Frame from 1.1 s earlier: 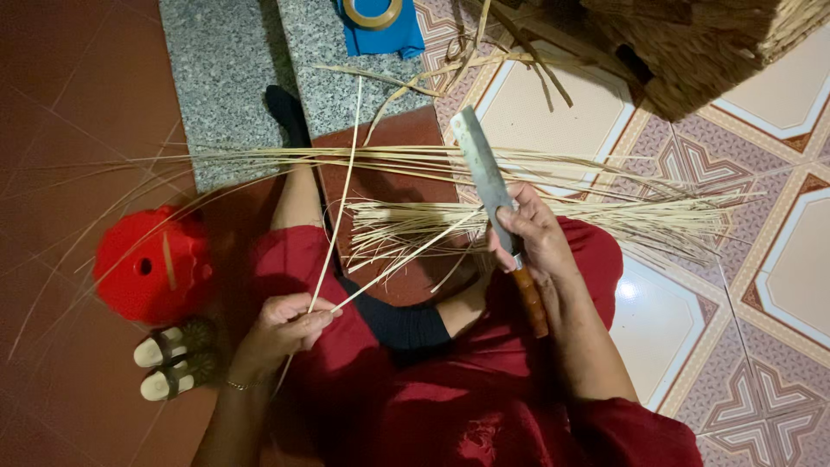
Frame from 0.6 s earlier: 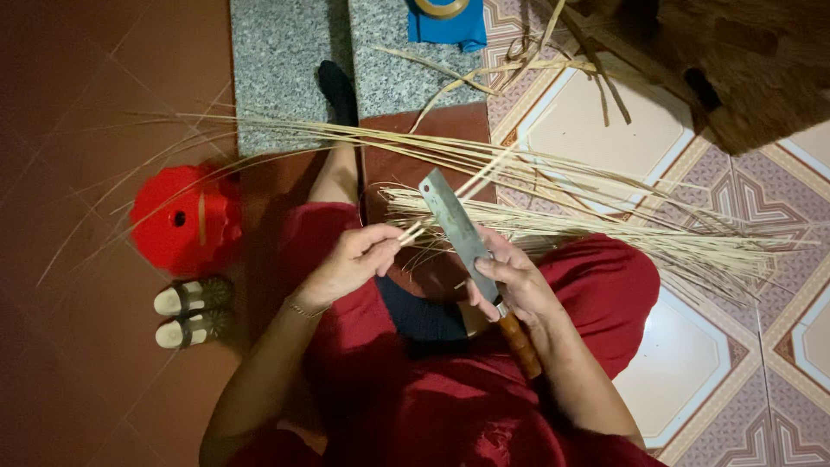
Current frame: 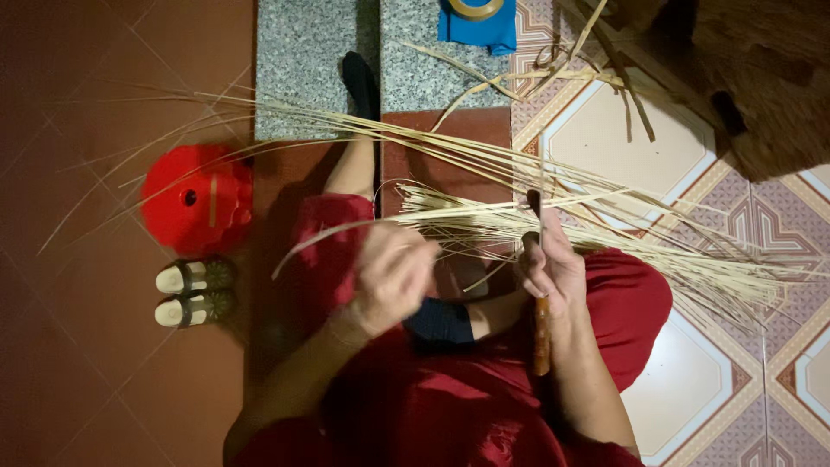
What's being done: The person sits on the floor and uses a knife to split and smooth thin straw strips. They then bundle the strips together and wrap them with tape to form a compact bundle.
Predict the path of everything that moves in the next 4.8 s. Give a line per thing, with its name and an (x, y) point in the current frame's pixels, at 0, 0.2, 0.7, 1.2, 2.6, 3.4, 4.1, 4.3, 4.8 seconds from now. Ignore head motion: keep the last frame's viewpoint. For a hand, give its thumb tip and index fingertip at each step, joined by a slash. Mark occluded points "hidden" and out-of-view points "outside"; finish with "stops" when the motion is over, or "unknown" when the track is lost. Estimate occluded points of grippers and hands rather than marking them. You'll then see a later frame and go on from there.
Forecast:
knife with wooden handle: (541, 259) (530, 259) (507, 248) (533, 225) (463, 290) stops
split pale straw strip: (473, 210) (455, 204) (275, 83) (283, 51) (434, 191) (444, 175) (447, 160) (447, 164) (413, 192)
left hand: (434, 252)/(435, 237) (454, 248)/(452, 216) (397, 142)/(414, 132) (363, 97)/(359, 81) (355, 170)/(342, 149) (339, 155)/(328, 145) (310, 133)/(302, 124) (279, 133)/(260, 120) (215, 166)/(221, 154)
right hand: (547, 232)/(535, 197) (543, 231)/(530, 192) (512, 231)/(495, 202) (535, 201)/(532, 197) (502, 200)/(492, 186) (572, 190)/(565, 198) (641, 184)/(635, 187) (652, 180)/(644, 186) (626, 206)/(622, 203)

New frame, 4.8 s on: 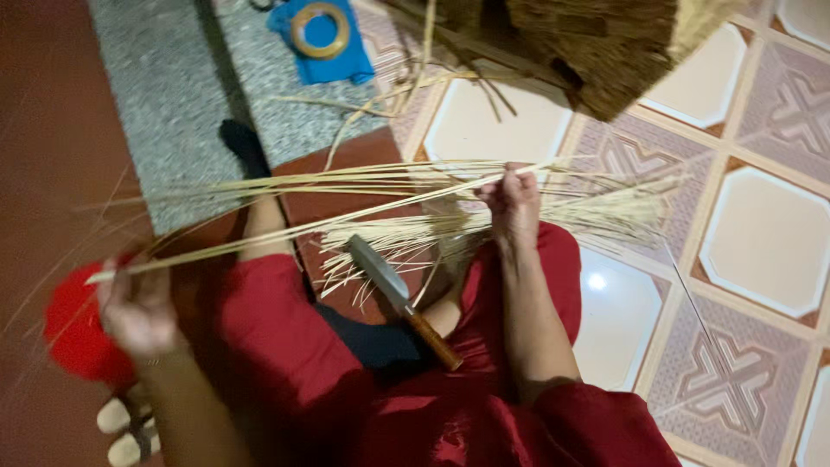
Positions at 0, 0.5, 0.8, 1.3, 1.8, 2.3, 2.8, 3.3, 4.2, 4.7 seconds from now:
split pale straw strip: (324, 224) (330, 224) (363, 221) (370, 207) (413, 166) (368, 186) hidden hidden hidden hidden
bunch of long straw strips: (363, 178) (363, 178) (363, 178) (363, 178) (363, 178) (363, 178) (363, 178) (363, 178) (366, 198) (328, 146)
left hand: (111, 271)/(114, 257) (126, 271)/(107, 263) (152, 260)/(135, 251) (166, 235)/(146, 224) (208, 171)/(186, 165) (148, 210)/(143, 204) (175, 214)/(128, 213) (386, 201)/(381, 163) (398, 201)/(397, 185) (354, 146)/(347, 139)
right hand: (512, 170)/(509, 168) (509, 177)/(510, 180) (533, 177)/(530, 182) (541, 174)/(539, 177) (592, 151)/(589, 138) (556, 163)/(558, 175) (515, 185)/(517, 189) (476, 224)/(475, 229) (453, 235)/(453, 239) (452, 238)/(449, 241)

